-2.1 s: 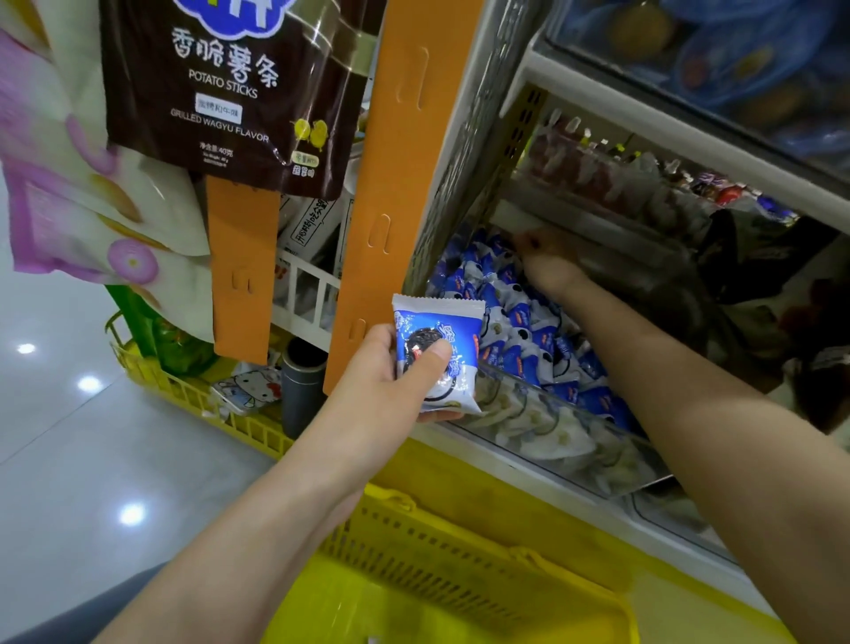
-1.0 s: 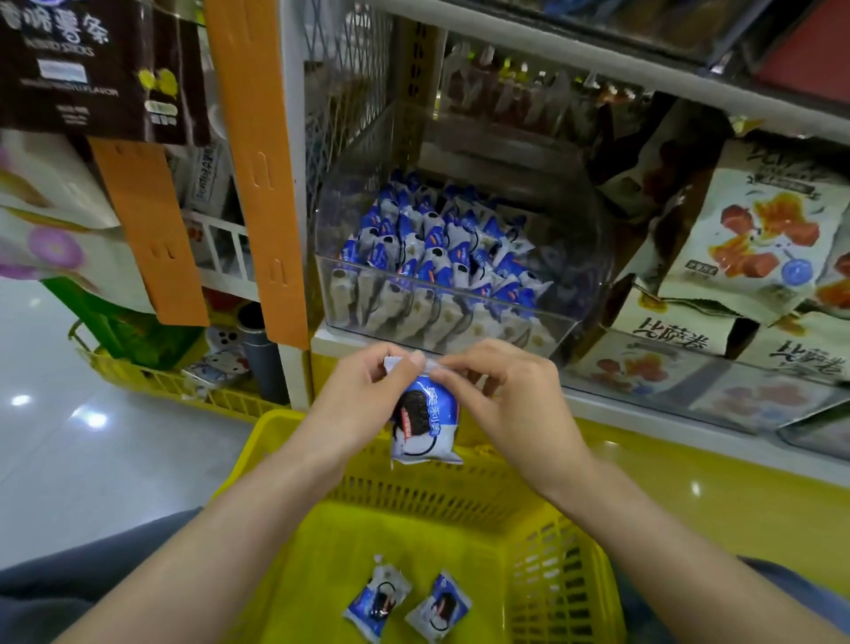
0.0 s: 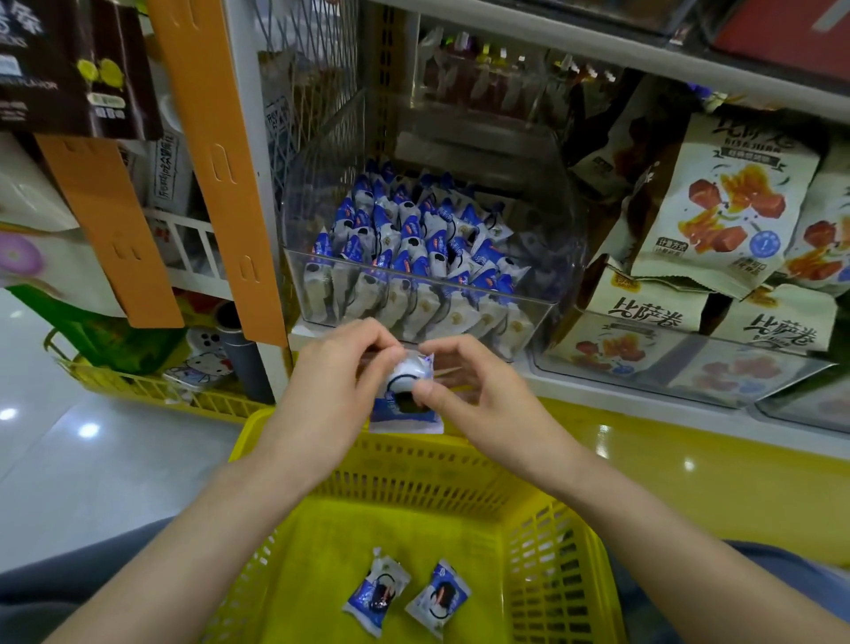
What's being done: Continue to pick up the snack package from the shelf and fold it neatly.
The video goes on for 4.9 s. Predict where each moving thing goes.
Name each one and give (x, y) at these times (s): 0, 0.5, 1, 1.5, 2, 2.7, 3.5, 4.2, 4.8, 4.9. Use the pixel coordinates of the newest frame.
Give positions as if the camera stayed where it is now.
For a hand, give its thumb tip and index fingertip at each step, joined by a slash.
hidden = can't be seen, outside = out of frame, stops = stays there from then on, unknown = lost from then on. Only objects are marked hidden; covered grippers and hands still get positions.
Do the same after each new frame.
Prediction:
blue and white cookie packet: (405, 394) (422, 411) (426, 396) (405, 366) (407, 374) (379, 351) (421, 372) (386, 346) (286, 224) (286, 221)
left hand: (402, 344)/(403, 362) (416, 351)/(417, 371) (421, 358)/(411, 354) (407, 345)/(412, 324) (415, 357)/(422, 354) (375, 324)/(386, 325) (418, 358)/(419, 343) (404, 329)/(406, 310) (291, 213)/(291, 199) (294, 215)/(292, 198)
right hand: (407, 383)/(410, 354) (422, 357)/(414, 367) (441, 337)/(438, 353) (415, 354)/(411, 330) (424, 357)/(411, 348) (393, 367)/(392, 330) (433, 324)/(427, 351) (407, 305)/(395, 312) (421, 166)/(426, 174) (421, 170)/(426, 176)

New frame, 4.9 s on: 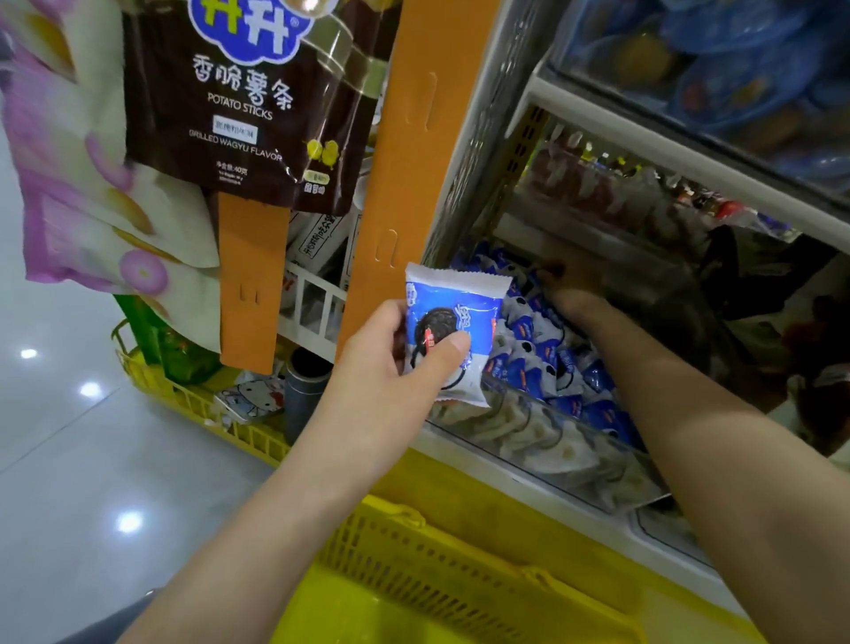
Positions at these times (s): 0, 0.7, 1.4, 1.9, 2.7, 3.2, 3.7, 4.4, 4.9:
blue and white cookie packet: (452, 332) (461, 346) (531, 335) (557, 265) (515, 258) hidden hidden hidden hidden
blue and white cookie packet: hidden (568, 243) (477, 410) (435, 366) (450, 341) (468, 368) (528, 469) (520, 571) (552, 474)
left hand: (465, 330)/(463, 309) (484, 345)/(474, 323) (529, 413)/(528, 360) (476, 351)/(475, 327) (491, 334)/(483, 318) (504, 357)/(491, 320) (560, 495)/(560, 433) (546, 488)/(544, 517) (513, 445)/(517, 442)
right hand: (537, 266)/(536, 271) (584, 212)/(586, 216) (540, 362)/(524, 341) (571, 265)/(562, 276) (520, 265)/(527, 261) (541, 243)/(529, 256) (565, 423)/(545, 446) (545, 514)/(544, 517) (574, 499)/(567, 505)

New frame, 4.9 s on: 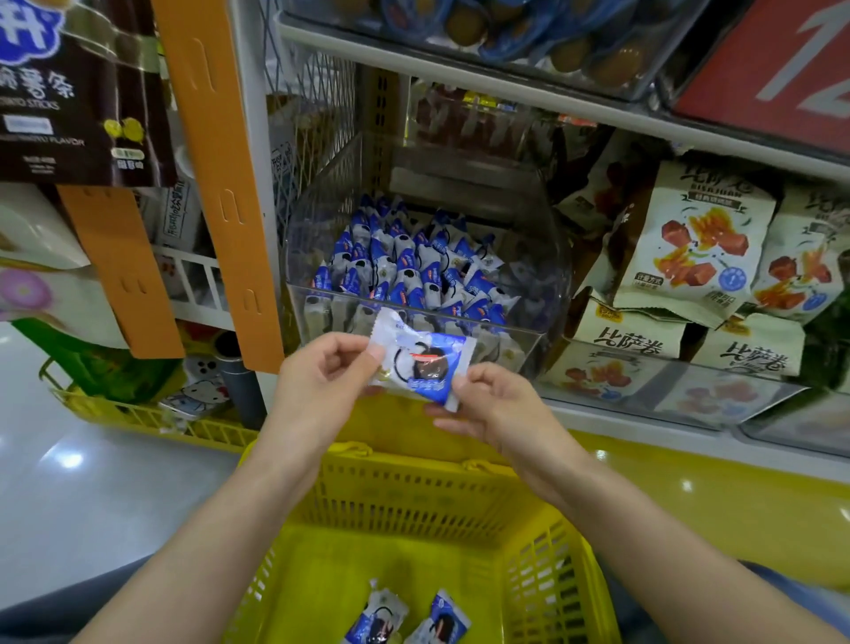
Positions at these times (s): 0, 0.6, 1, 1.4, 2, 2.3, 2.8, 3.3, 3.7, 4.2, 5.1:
blue and white cookie packet: (421, 360) (411, 416) (409, 434) (437, 367) (418, 359) (425, 374) (422, 386) (413, 401) (420, 393) (419, 385) (415, 408)
left hand: (380, 344)/(383, 340) (411, 370)/(413, 368) (418, 374)/(417, 397) (393, 354)/(403, 381) (399, 354)/(408, 335) (423, 375)/(404, 335) (407, 384)/(424, 355) (392, 368)/(396, 390) (403, 378)/(416, 366) (415, 365)/(424, 353) (420, 378)/(430, 374)
right hand: (447, 376)/(442, 382) (427, 380)/(428, 384) (417, 388)/(418, 388) (460, 344)/(463, 342) (433, 363)/(431, 346) (432, 367)/(417, 369) (420, 380)/(416, 351) (399, 398)/(403, 366) (407, 385)/(414, 362) (402, 383)/(428, 342) (430, 362)/(427, 369)

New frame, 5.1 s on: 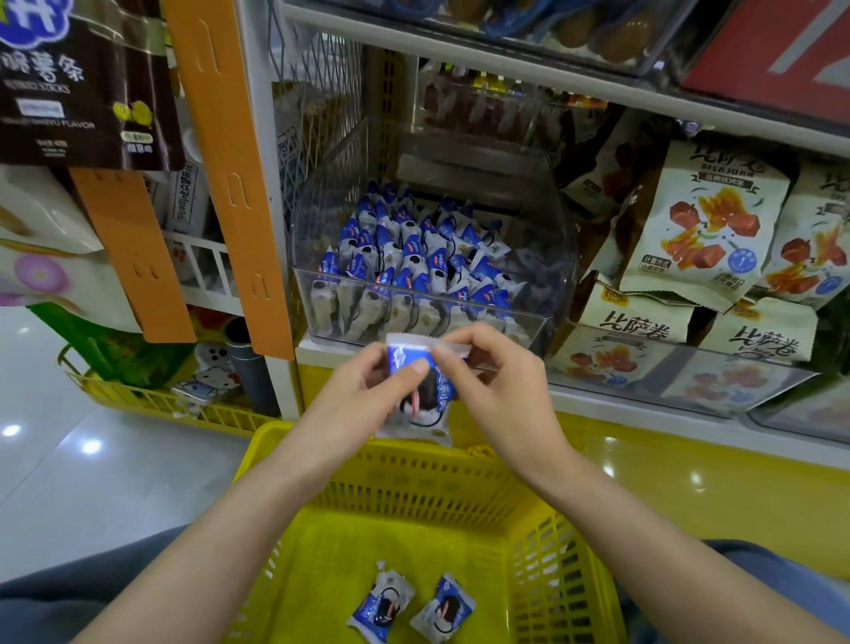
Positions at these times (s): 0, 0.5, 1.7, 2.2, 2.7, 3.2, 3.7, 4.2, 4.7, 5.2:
blue and white cookie packet: (420, 389) (396, 335) (326, 235) (332, 240) (331, 268) (364, 235) (433, 172) (439, 193) hidden hidden
blue and white cookie packet: hidden hidden hidden hidden (397, 220) (342, 290) (309, 276) (320, 263) (331, 268) (376, 299)
left hand: (425, 360)/(434, 357) (403, 338)/(399, 326) (330, 240)/(330, 220) (335, 244)/(333, 223) (320, 254)/(335, 260) (365, 281)/(367, 248) (321, 252)/(327, 241) (331, 241)/(335, 228) (342, 245)/(344, 231) (388, 283)/(389, 265)
right hand: (434, 344)/(431, 351) (414, 368)/(413, 344) (449, 202)/(457, 212) (449, 193)/(458, 205) (412, 196)/(401, 205) (371, 253)/(367, 243) (444, 160)/(437, 185) (439, 194)/(447, 189) (426, 183)/(428, 201) (394, 203)/(378, 224)

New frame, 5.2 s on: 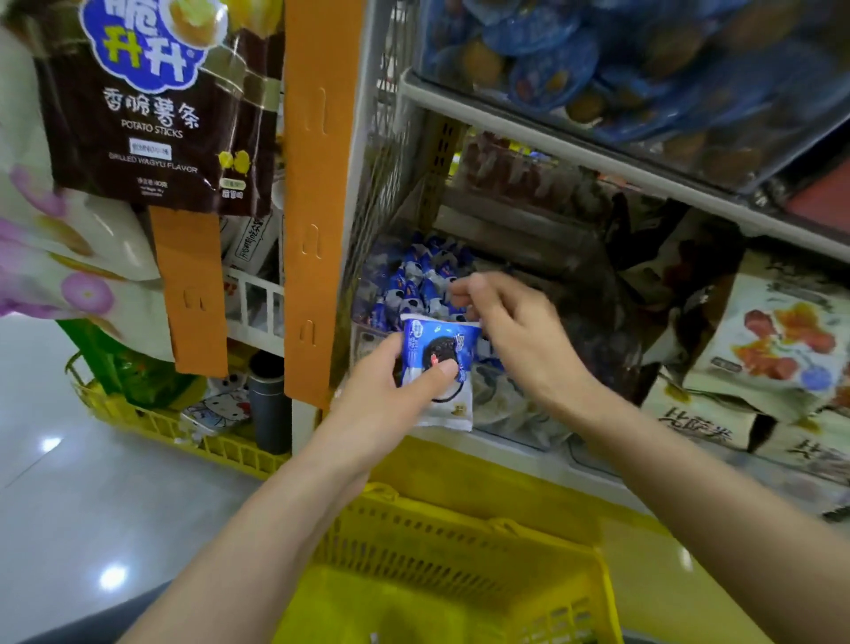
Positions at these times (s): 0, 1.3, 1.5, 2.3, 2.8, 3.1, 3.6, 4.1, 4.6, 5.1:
blue and white cookie packet: (440, 369) (489, 401) (472, 423) (467, 450) (487, 420) (504, 409) (489, 431) (489, 460) (493, 415) (435, 310)
left hand: (456, 356)/(455, 334) (465, 408)/(466, 392) (449, 386)/(459, 402) (454, 397)/(466, 414) (478, 415)/(482, 391) (483, 435)/(484, 413) (459, 400)/(465, 394) (479, 424)/(484, 423) (483, 413)/(477, 397) (429, 313)/(433, 294)
right hand: (468, 273)/(445, 289) (528, 409)/(532, 408) (475, 475)/(485, 435) (467, 454)/(465, 429) (482, 437)/(489, 414) (506, 410)/(500, 394) (485, 447)/(482, 425) (492, 433)/(495, 424) (490, 427)/(503, 403) (533, 246)/(524, 263)

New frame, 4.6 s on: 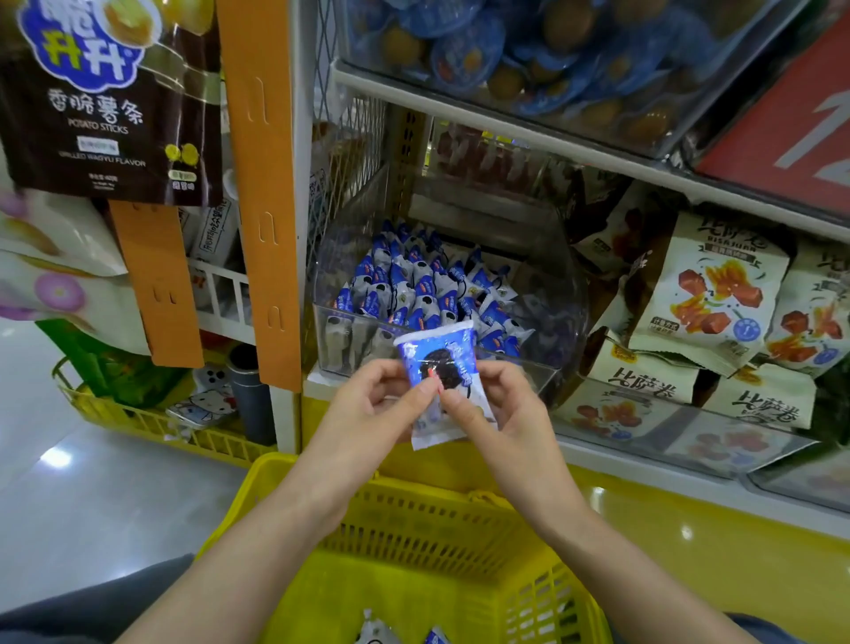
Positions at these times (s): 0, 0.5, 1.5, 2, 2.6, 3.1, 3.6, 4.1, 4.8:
blue and white cookie packet: (444, 381) (382, 284) (352, 285) (368, 245) (482, 227) (465, 243) hidden hidden hidden
blue and white cookie packet: hidden hidden (429, 208) (348, 306) (350, 302) (364, 305) (380, 327) (409, 377) (422, 417)
left hand: (434, 379)/(430, 366) (376, 288)/(379, 270) (341, 280)/(343, 276) (363, 280)/(372, 254) (358, 280)/(364, 275) (366, 285)/(371, 275) (387, 308)/(386, 285) (419, 363)/(420, 326) (438, 368)/(437, 381)
right hand: (440, 392)/(452, 369) (491, 226)/(486, 243) (443, 187)/(436, 199) (394, 272)/(396, 255) (477, 231)/(491, 234) (473, 258)/(473, 254) (426, 209)/(402, 239) (432, 308)/(416, 338) (439, 379)/(444, 385)

